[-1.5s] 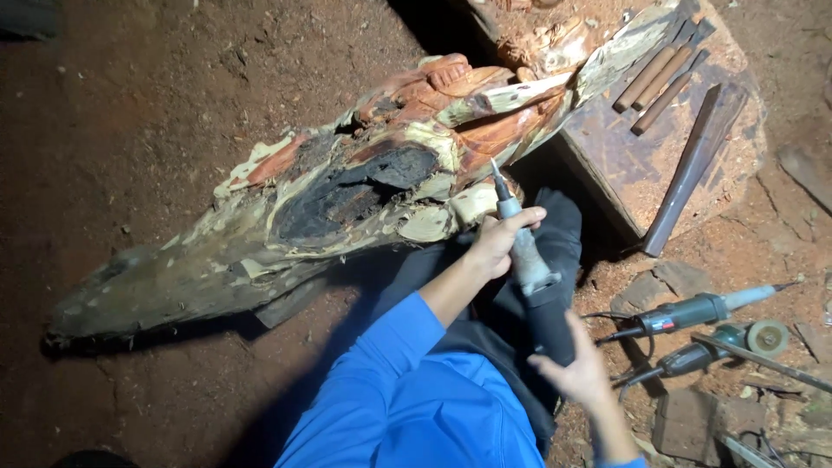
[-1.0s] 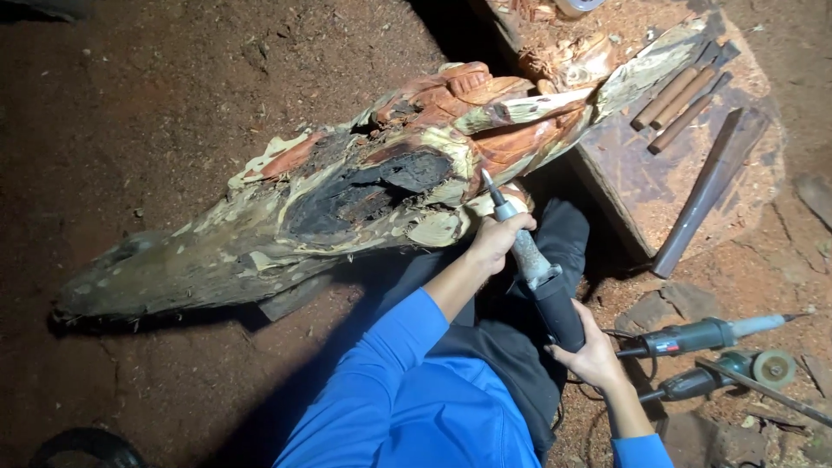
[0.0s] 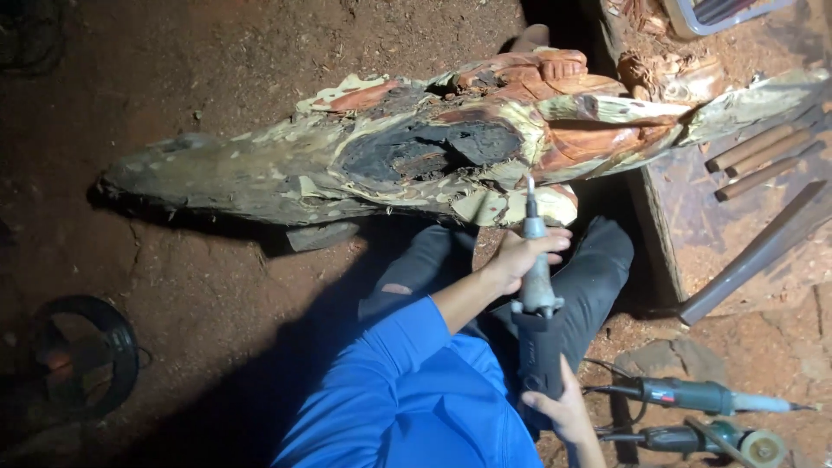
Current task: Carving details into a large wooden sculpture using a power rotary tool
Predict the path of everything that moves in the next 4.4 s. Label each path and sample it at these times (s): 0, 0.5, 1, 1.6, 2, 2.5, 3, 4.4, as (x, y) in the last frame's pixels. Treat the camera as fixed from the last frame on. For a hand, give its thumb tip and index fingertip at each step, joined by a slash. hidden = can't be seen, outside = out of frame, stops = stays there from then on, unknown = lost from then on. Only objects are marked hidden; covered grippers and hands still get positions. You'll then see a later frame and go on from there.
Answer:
gray and black power rotary tool: (537, 299) (537, 296) (555, 298) (634, 329) (686, 320) (681, 318) (678, 312) (685, 319)
left hand: (563, 243)/(568, 237) (561, 242)/(569, 239) (581, 237)/(592, 232) (550, 242)/(556, 235) (489, 200)/(490, 192) (482, 195)/(474, 187) (481, 189)/(461, 199) (475, 190)/(475, 188)
right hand: (528, 400)/(536, 348) (544, 407)/(550, 340) outside/(566, 395) (621, 366)/(608, 316) (688, 363)/(646, 310) (680, 357)/(636, 308) (676, 351)/(632, 302) (689, 357)/(645, 309)

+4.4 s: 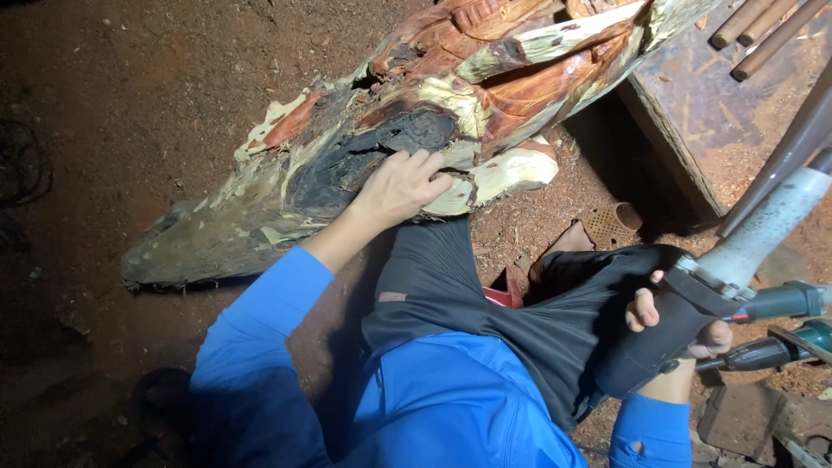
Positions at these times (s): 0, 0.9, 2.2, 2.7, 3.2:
left hand: (436, 180)/(434, 180) (455, 168)/(448, 177) (499, 278)/(507, 288) (508, 254)/(515, 252) (511, 259)/(520, 256)

